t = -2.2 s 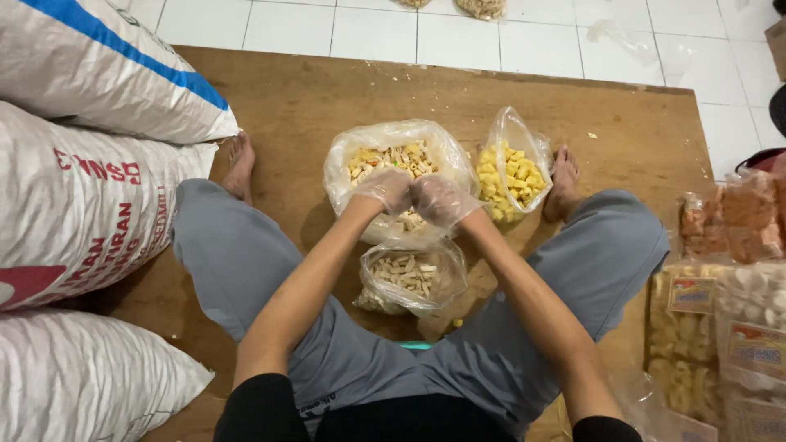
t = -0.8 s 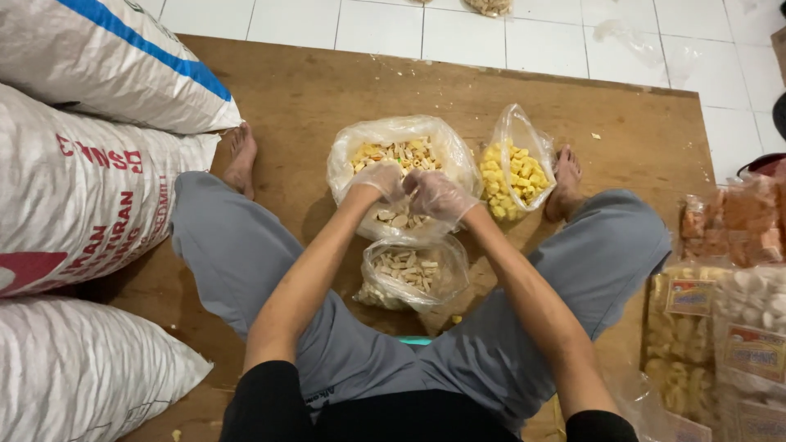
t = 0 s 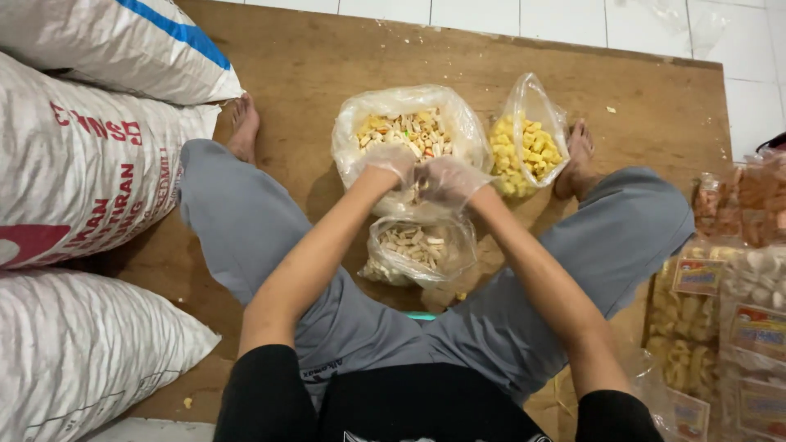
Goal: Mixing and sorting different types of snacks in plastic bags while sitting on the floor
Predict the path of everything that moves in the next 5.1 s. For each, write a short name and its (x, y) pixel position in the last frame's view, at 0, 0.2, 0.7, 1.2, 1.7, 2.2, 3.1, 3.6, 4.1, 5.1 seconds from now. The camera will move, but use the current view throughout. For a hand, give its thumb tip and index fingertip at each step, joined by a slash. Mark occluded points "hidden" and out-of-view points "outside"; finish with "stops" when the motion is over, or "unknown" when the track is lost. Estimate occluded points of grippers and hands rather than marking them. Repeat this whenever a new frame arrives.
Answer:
left hand: (409, 186)/(401, 181) (410, 183)/(404, 180) (414, 184)/(405, 184) (423, 191)/(414, 187) (422, 245)/(410, 224) (407, 179)/(395, 177) (412, 182)/(405, 182) (417, 217)/(410, 215) (414, 193)/(407, 186) (419, 173)/(425, 172)
right hand: (416, 202)/(418, 192) (415, 204)/(417, 194) (416, 212)/(418, 203) (417, 203)/(418, 197) (428, 225)/(429, 228) (416, 201)/(413, 194) (415, 193)/(423, 188) (431, 238)/(437, 232) (418, 193)/(422, 197) (425, 169)/(428, 169)

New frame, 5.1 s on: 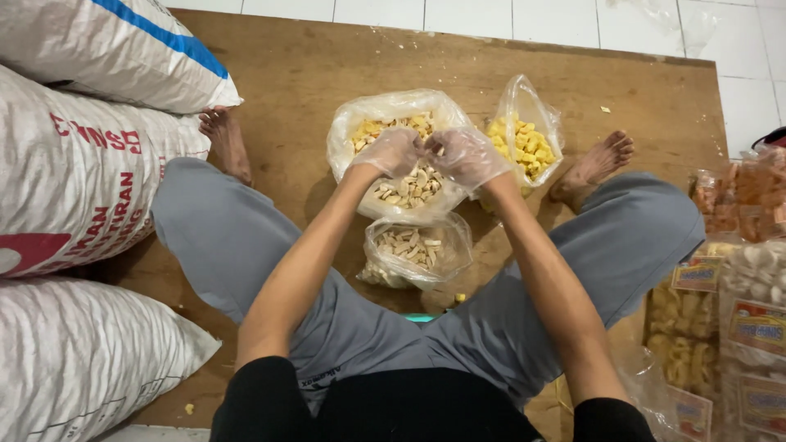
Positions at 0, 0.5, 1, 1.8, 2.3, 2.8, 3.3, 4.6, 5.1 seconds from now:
left hand: (415, 166)/(422, 165) (418, 179)/(410, 175) (390, 177)/(388, 173) (412, 184)/(402, 180) (400, 170)/(393, 170) (401, 187)/(395, 183) (410, 185)/(405, 178) (397, 174)/(395, 178) (416, 177)/(402, 182)
right hand: (420, 161)/(424, 162) (428, 215)/(433, 206) (410, 193)/(409, 185) (410, 189)/(419, 181) (432, 183)/(436, 180) (424, 178)/(426, 185) (408, 179)/(419, 175) (404, 193)/(406, 190) (409, 182)/(414, 174)

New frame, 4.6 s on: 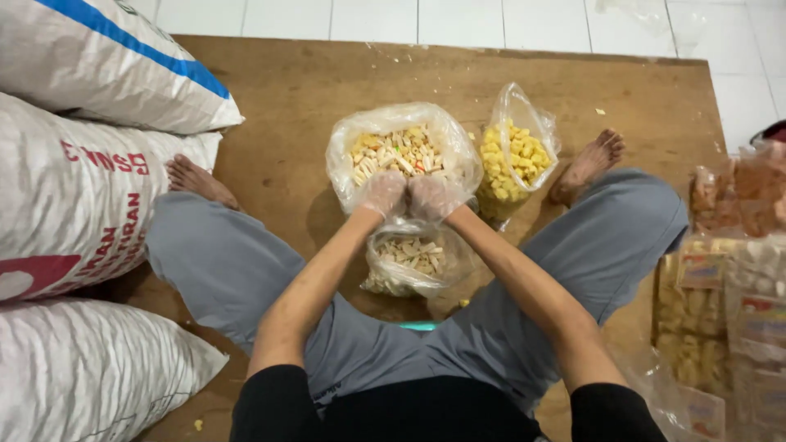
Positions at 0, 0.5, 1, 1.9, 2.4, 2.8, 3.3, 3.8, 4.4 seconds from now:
left hand: (397, 185)/(395, 188) (415, 187)/(402, 192) (428, 238)/(422, 236) (406, 204)/(400, 201) (406, 211)/(401, 204) (408, 213)/(400, 206) (424, 215)/(411, 214) (398, 209)/(394, 203) (395, 203)/(391, 199)
right hand: (404, 204)/(406, 200) (408, 193)/(413, 185) (440, 240)/(437, 229) (429, 185)/(431, 186) (421, 189)/(426, 194) (411, 216)/(414, 206) (424, 232)/(432, 225) (408, 212)/(420, 209) (393, 211)/(398, 201)

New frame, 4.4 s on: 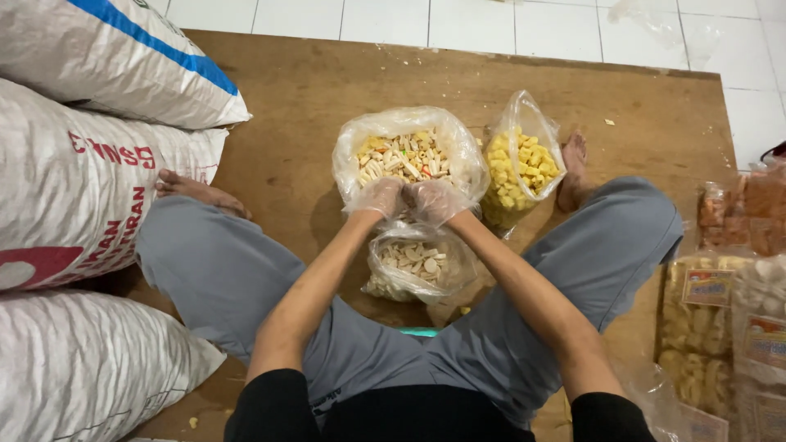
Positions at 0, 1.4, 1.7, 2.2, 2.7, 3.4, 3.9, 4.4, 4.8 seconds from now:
left hand: (402, 206)/(399, 201) (427, 185)/(427, 182) (426, 229)/(421, 229) (396, 206)/(387, 201) (400, 201)/(396, 199) (421, 220)/(418, 215) (411, 218)/(403, 210) (402, 208)/(393, 205) (405, 191)/(408, 191)
right hand: (401, 213)/(405, 204) (426, 192)/(430, 176) (435, 230)/(427, 221) (428, 197)/(422, 197) (399, 202)/(402, 207) (429, 229)/(431, 216) (436, 206)/(424, 189) (410, 203)/(405, 195) (411, 196)/(411, 188)

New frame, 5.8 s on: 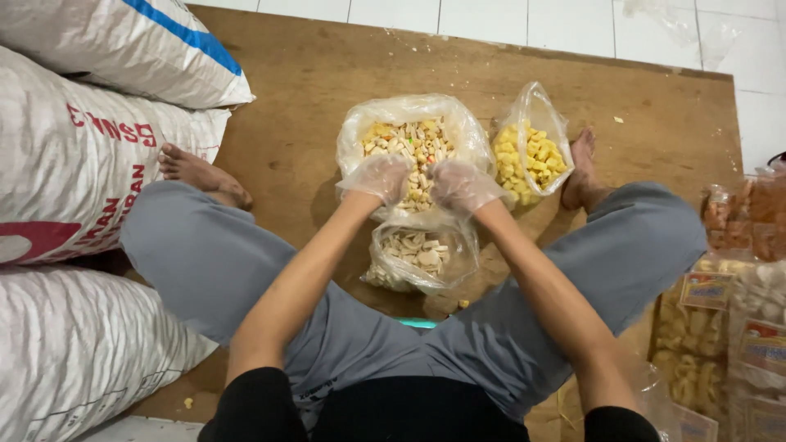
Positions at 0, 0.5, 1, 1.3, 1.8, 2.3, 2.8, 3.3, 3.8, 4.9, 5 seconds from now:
handful of pale snack pieces: hidden hidden (422, 168) (432, 205) hidden hidden hidden hidden hidden hidden hidden
handful of pale snack pieces: hidden hidden hidden hidden hidden (412, 168) (426, 168) (438, 222) hidden hidden hidden
left hand: (401, 189)/(397, 189) (399, 185)/(402, 182) (421, 173)/(419, 173) (431, 214)/(421, 210) (397, 191)/(392, 187) (401, 190)/(397, 187) (435, 190)/(423, 184) (437, 251)/(429, 240) (399, 181)/(402, 180) (425, 193)/(418, 188) (428, 204)/(421, 197)
right hand: (439, 199)/(438, 193) (417, 192)/(424, 187) (418, 188)/(429, 179) (440, 225)/(442, 220) (431, 196)/(434, 189) (422, 190)/(427, 187) (426, 190)/(437, 183) (446, 242)/(446, 235) (422, 199)/(428, 189) (426, 188)/(433, 188) (434, 196)/(438, 197)

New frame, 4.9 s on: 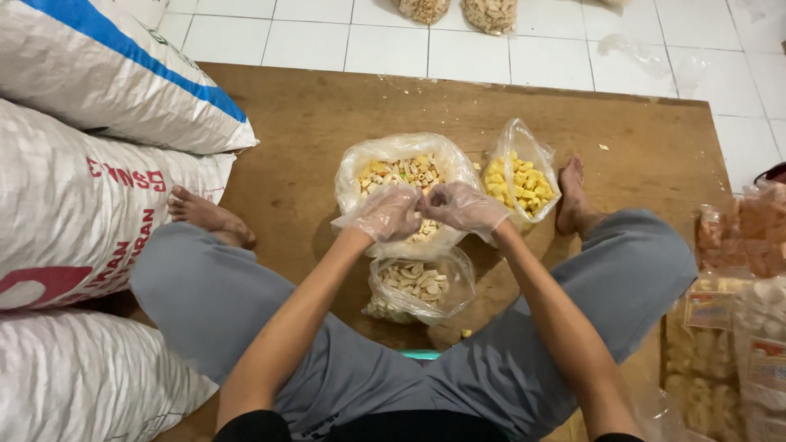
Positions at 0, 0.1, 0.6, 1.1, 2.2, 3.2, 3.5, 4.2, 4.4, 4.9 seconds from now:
left hand: (419, 224)/(413, 219) (422, 234)/(416, 227) (430, 280)/(417, 267) (390, 234)/(386, 232) (436, 197)/(425, 195) (387, 207)/(384, 207) (394, 203)/(391, 208) (423, 225)/(421, 221) (423, 276)/(420, 268) (398, 226)/(390, 223)
right hand: (419, 219)/(427, 219) (427, 227)/(431, 227) (437, 265)/(439, 264) (422, 230)/(426, 232) (418, 212)/(429, 203) (419, 221)/(412, 203) (400, 221)/(403, 212) (416, 219)/(419, 212) (429, 268)/(439, 257) (428, 233)/(427, 220)

